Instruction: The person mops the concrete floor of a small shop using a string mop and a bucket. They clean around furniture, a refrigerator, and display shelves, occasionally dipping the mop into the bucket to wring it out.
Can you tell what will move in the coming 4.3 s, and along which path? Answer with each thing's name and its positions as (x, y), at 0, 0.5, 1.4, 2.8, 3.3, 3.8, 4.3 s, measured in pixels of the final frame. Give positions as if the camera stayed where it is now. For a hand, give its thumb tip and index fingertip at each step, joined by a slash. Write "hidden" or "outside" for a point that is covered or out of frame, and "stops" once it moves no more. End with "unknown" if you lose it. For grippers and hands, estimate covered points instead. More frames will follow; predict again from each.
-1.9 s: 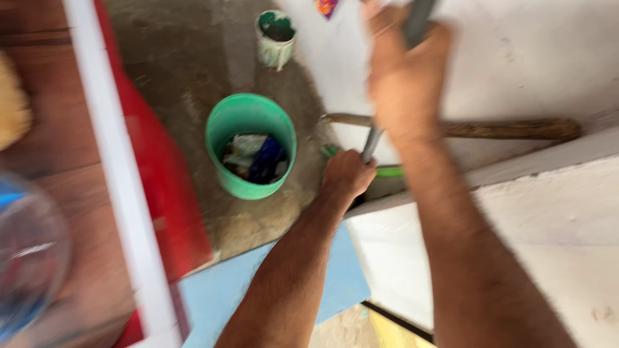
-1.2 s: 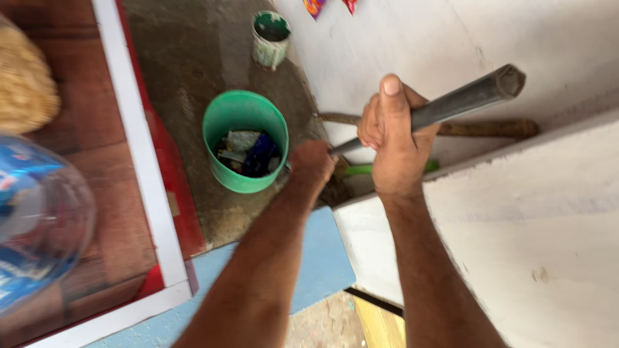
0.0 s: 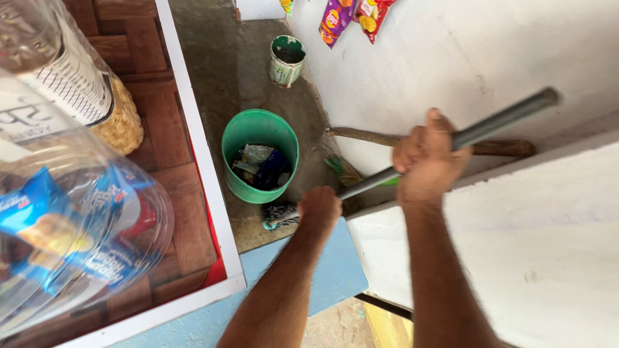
string mop with dark gray handle: (346, 192) (326, 200) outside outside hidden hidden hidden
left hand: (338, 202)/(331, 202) (331, 197)/(326, 199) (316, 311)/(314, 299) outside/(291, 343) outside outside unknown
right hand: (431, 109)/(429, 151) (368, 128)/(371, 164) unknown

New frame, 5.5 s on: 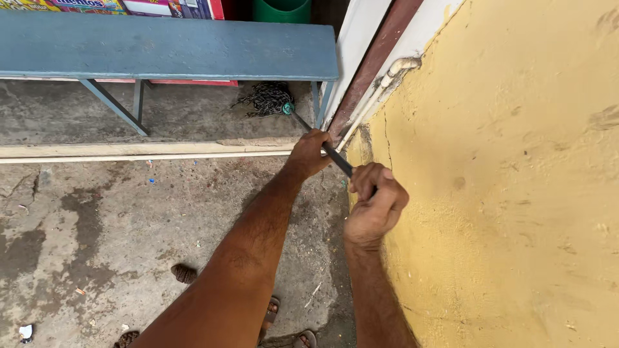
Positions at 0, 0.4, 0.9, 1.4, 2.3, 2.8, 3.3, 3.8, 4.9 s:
string mop with dark gray handle: (330, 151) (294, 137) (236, 123) (232, 126) (284, 119) (232, 126) (299, 133) (182, 163) outside
left hand: (331, 154)/(328, 146) (297, 134)/(290, 140) (245, 122)/(246, 129) (241, 133)/(234, 136) (296, 131)/(289, 130) (246, 128)/(245, 128) (319, 140)/(317, 138) (219, 160)/(214, 152) outside
right hand: (390, 170)/(374, 196) (387, 134)/(366, 150) (264, 111)/(263, 146) (276, 116)/(270, 142) (341, 90)/(337, 123) (254, 101)/(253, 134) (293, 102)/(295, 134) (200, 144)/(188, 170) outside

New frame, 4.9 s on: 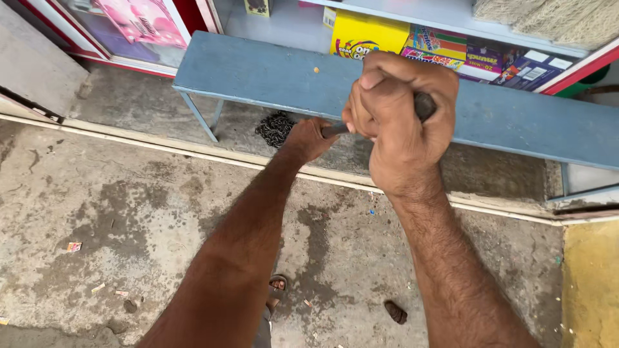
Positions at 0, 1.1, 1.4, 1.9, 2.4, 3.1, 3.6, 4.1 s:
string mop with dark gray handle: (331, 130) (333, 131) (303, 119) (367, 125) (320, 122) (324, 132) (122, 126) (80, 72)
left hand: (335, 135)/(328, 133) (334, 135)/(328, 139) (312, 125)/(307, 130) (374, 149)/(372, 143) (327, 134)/(326, 142) (340, 148)/(339, 146) (175, 131)/(172, 129) (154, 98)/(150, 84)
right hand: (379, 77)/(371, 116) (432, 126)/(413, 148) (364, 97)/(363, 133) (495, 46)/(481, 94) (411, 49)/(398, 95) (340, 36)/(342, 86) outside/(56, 82) outside

